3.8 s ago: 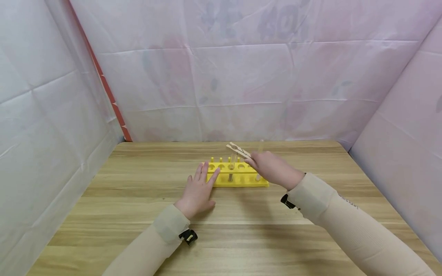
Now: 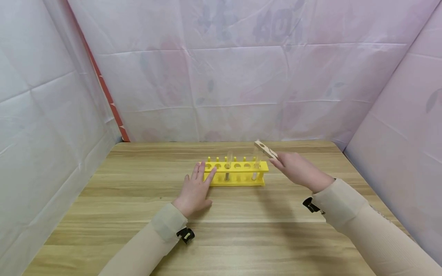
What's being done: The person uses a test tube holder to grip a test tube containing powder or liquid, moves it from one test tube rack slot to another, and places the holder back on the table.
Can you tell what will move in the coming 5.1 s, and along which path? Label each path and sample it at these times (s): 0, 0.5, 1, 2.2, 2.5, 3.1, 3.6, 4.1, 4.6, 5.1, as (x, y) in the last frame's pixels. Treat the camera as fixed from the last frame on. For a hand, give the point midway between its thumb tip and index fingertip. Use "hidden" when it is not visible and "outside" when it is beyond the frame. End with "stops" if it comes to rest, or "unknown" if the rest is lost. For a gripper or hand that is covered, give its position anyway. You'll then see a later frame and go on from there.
wooden test tube holder: (273, 155) (276, 154) (280, 153) (284, 162) (284, 165) (284, 170) (286, 173) (287, 176) (286, 179) (287, 183)
right hand: (283, 166) (287, 166) (290, 164) (294, 174) (294, 176) (294, 182) (295, 185) (297, 187) (296, 190) (297, 193)

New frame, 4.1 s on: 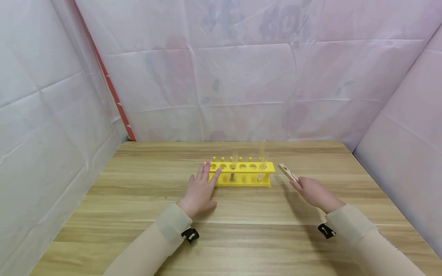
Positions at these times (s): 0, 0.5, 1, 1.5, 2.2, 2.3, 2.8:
wooden test tube holder: (294, 177) (293, 181) (294, 184) (294, 186) stops
right hand: (304, 189) (303, 192) (304, 195) (304, 197) stops

